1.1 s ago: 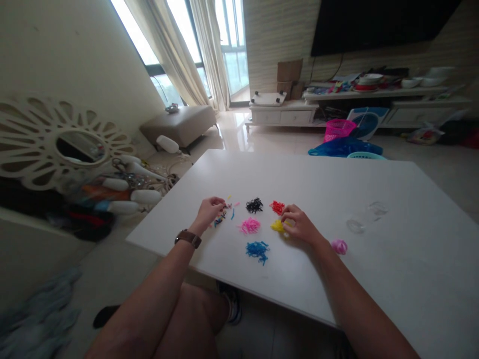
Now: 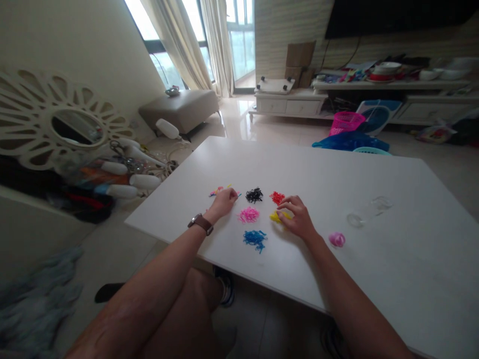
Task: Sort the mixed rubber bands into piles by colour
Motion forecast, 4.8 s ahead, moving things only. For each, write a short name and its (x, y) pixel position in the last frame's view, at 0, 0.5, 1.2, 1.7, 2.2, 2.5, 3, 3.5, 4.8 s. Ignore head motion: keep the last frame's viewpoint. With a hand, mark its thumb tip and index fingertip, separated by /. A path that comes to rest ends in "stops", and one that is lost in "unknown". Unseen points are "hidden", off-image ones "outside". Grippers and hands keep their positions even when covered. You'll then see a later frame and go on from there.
left hand: (236, 199)/(237, 201) (260, 219)/(261, 220) (259, 232)/(262, 235) (261, 234)/(264, 238) (221, 207)/(220, 204) (218, 208)/(219, 208) (221, 200)/(219, 201) (221, 198)/(218, 201) (227, 194)/(221, 193)
right hand: (278, 211)/(277, 212) (268, 216)/(265, 216) (265, 241)/(263, 244) (265, 236)/(265, 235) (267, 224)/(269, 224) (269, 220)/(273, 221) (269, 220)/(272, 222) stops

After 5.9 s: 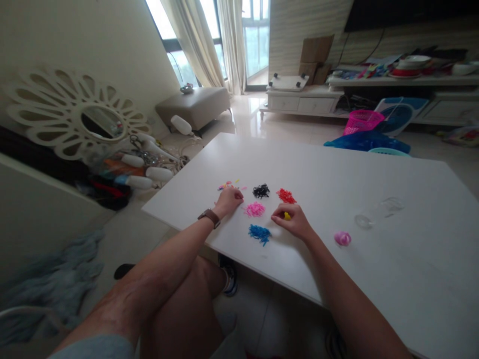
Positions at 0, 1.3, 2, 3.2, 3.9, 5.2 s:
red rubber band: hidden (269, 208) (293, 197) hidden hidden hidden
left hand: (242, 201)/(244, 200) (270, 213)/(270, 209) (269, 210)/(268, 207) (272, 215)/(268, 212) (264, 216)/(265, 217) (259, 195)/(261, 195)
right hand: (272, 217)/(274, 221) (271, 212)/(268, 212) (290, 195)/(292, 198) (280, 203)/(278, 207) (294, 197)/(293, 199) (278, 206)/(275, 203)

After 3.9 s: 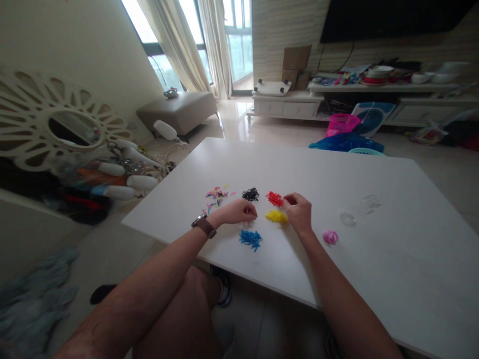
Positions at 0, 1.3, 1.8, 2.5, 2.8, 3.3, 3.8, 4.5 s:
pink rubber band: (233, 193) hidden (236, 192) (230, 196) (238, 207) hidden hidden hidden
left hand: (255, 220)/(256, 221) (249, 199)/(251, 199) (237, 189)/(237, 188) (231, 199)/(233, 199) (239, 208)/(239, 207) (217, 191)/(218, 190) (211, 212)/(209, 206) (210, 206)/(209, 206)
right hand: (284, 199)/(282, 201) (268, 210)/(265, 206) (268, 209)/(266, 208) (268, 209)/(266, 209) (268, 209)/(267, 212) stops

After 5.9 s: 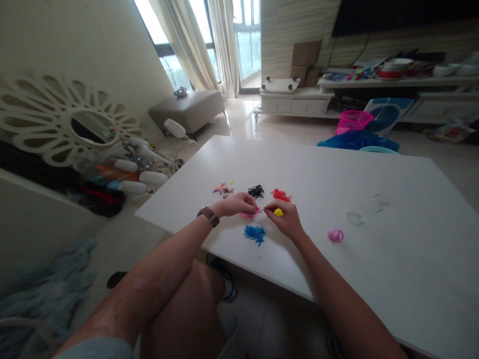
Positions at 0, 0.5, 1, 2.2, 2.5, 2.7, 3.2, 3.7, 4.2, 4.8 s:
blue rubber band: (261, 209) (257, 228) hidden hidden hidden hidden hidden hidden hidden hidden
red rubber band: hidden hidden hidden (256, 207) (256, 208) (274, 196) hidden hidden hidden hidden
left hand: (257, 214)/(256, 211) (252, 210)/(252, 207) (250, 207)/(250, 204) (254, 211)/(257, 208) (254, 211)/(257, 208) (254, 210)/(256, 207) (255, 207)/(256, 203) (257, 208)/(258, 202) (258, 208)/(259, 201) (259, 226)/(265, 223)
right hand: (266, 210)/(265, 212) (258, 230)/(256, 228) (260, 227)/(258, 226) (260, 221)/(254, 211) (262, 218)/(256, 210) (276, 203)/(273, 199) (283, 201)/(282, 196) (261, 217)/(257, 208) (262, 215)/(257, 209) (292, 194)/(290, 191)

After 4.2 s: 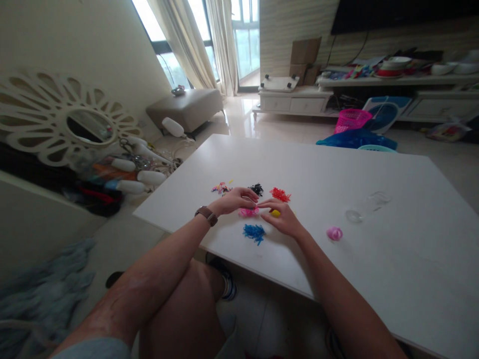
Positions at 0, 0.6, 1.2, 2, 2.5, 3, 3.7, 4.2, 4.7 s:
left hand: (257, 207)/(258, 200) (258, 225)/(264, 222) (259, 224)/(264, 224) (272, 240)/(283, 238) (258, 204)/(265, 206) (218, 183)/(218, 181) (226, 197)/(229, 195) (224, 196)/(227, 195) (221, 192)/(224, 190)
right hand: (261, 214)/(256, 208) (291, 193)/(289, 190) (288, 196)/(287, 194) (299, 190)/(296, 196) (292, 192)/(288, 204) (295, 191)/(291, 203) (291, 192)/(288, 203) (289, 194)/(285, 205) (288, 195)/(285, 205)

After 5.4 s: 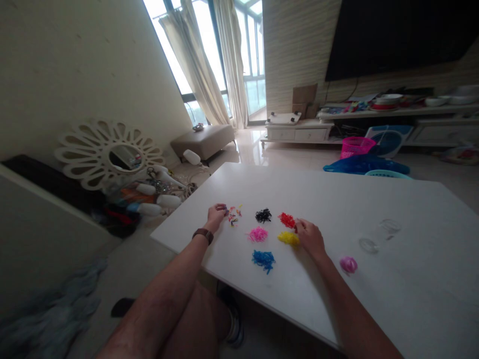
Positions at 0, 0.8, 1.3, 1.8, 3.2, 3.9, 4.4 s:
small bunch of mixed rubber bands: (226, 211) (229, 211) (253, 214) (275, 228) stops
red rubber band: hidden hidden hidden hidden (274, 233) (281, 227) (296, 222)
left hand: (230, 210)/(226, 206) (228, 208)/(230, 206) (252, 215)/(254, 212) (276, 227)/(277, 225) (270, 227)/(274, 224) (274, 233)/(278, 228) (273, 228)/(276, 227)
right hand: (297, 219)/(295, 231) (296, 220)/(294, 231) (283, 226)/(284, 229) (279, 230)/(276, 227) (275, 234)/(278, 235) (283, 228)/(283, 231) (294, 222)/(296, 225)

